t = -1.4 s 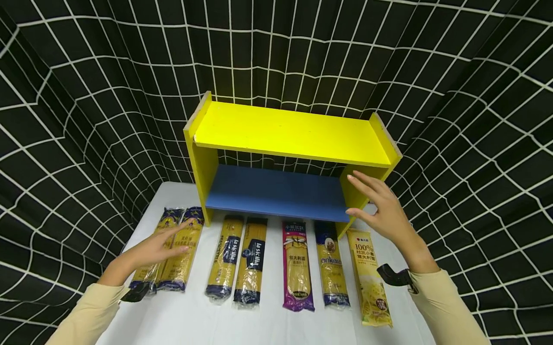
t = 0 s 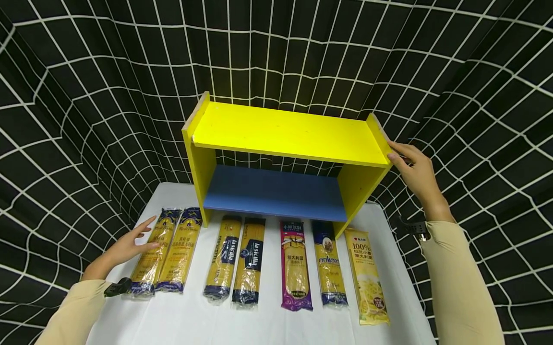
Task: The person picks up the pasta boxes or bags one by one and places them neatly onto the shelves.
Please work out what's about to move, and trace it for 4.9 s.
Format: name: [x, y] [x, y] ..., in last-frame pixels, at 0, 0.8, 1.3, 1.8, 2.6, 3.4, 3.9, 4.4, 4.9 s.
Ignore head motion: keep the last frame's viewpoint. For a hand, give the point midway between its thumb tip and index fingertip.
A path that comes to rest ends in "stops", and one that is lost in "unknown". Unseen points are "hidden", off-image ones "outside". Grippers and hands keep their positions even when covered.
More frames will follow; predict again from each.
yellow spaghetti bag with blue ends: [156, 252] [155, 252] [155, 251] [157, 250] [156, 249] [157, 240] [162, 217] [159, 188] [155, 162]
left hand: [162, 230] [158, 245] [157, 248] [162, 247] [162, 247] [163, 236] [167, 212] [162, 183] [157, 157]

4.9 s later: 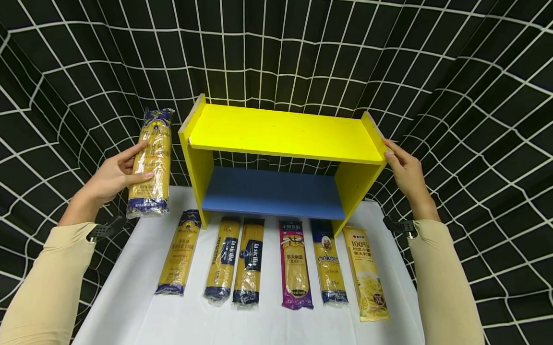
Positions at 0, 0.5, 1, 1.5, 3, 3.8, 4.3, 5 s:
yellow spaghetti bag with blue ends: [151, 163] [150, 151] [157, 138] [165, 123] [210, 123] [207, 126] stops
left hand: [153, 159] [151, 146] [158, 129] [167, 112] [217, 111] [213, 114] [201, 117] [163, 190]

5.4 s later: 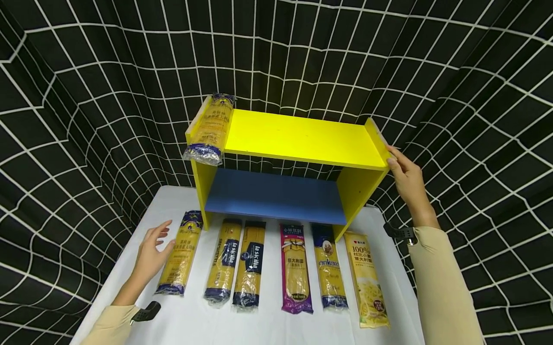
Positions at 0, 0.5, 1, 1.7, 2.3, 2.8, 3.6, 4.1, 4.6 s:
yellow spaghetti bag with blue ends: [181, 253] [181, 253] [181, 253] [181, 252] [183, 251] [184, 251] [182, 251] [180, 249] [168, 228]
left hand: [177, 231] [182, 253] [186, 252] [189, 251] [189, 250] [192, 249] [188, 250] [183, 247] [172, 225]

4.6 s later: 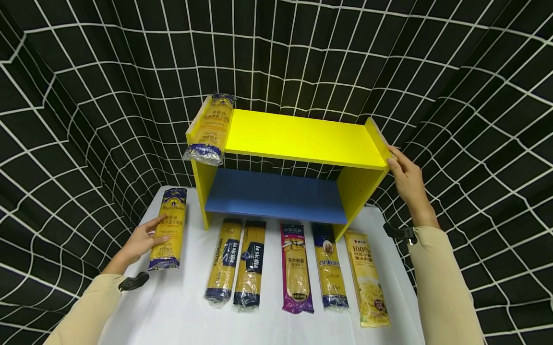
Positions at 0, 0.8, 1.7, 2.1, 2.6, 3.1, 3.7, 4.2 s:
yellow spaghetti bag with blue ends: [168, 228] [147, 161] [203, 109] [243, 112] [272, 126] [273, 135] stops
left hand: [172, 226] [149, 153] [208, 95] [246, 99] [276, 114] [278, 125] [279, 127] [282, 131]

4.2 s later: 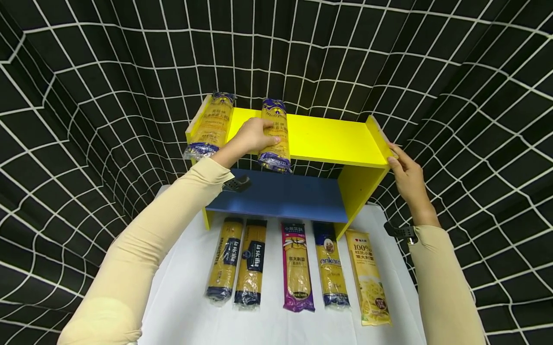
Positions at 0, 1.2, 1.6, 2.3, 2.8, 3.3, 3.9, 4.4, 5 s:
left hand: [282, 129] [298, 187] [290, 265] [236, 257] [233, 253] [234, 252] [235, 252] [234, 252] [230, 252]

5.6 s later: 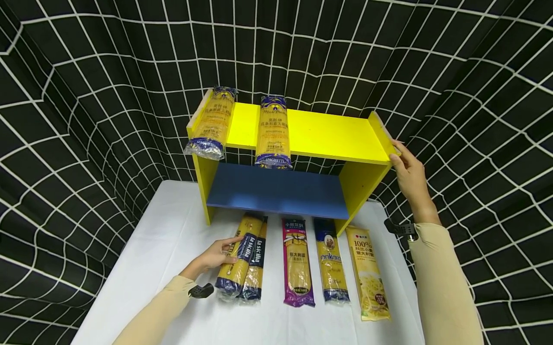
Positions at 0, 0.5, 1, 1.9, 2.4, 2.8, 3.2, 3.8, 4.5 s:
La Sicilia spaghetti bag with navy label: [240, 256] [261, 265] [282, 268] [315, 234] [332, 190] [338, 157] [344, 139] [342, 137] [335, 139]
left hand: [245, 249] [268, 258] [289, 260] [321, 222] [337, 179] [346, 144] [350, 127] [347, 123] [340, 132]

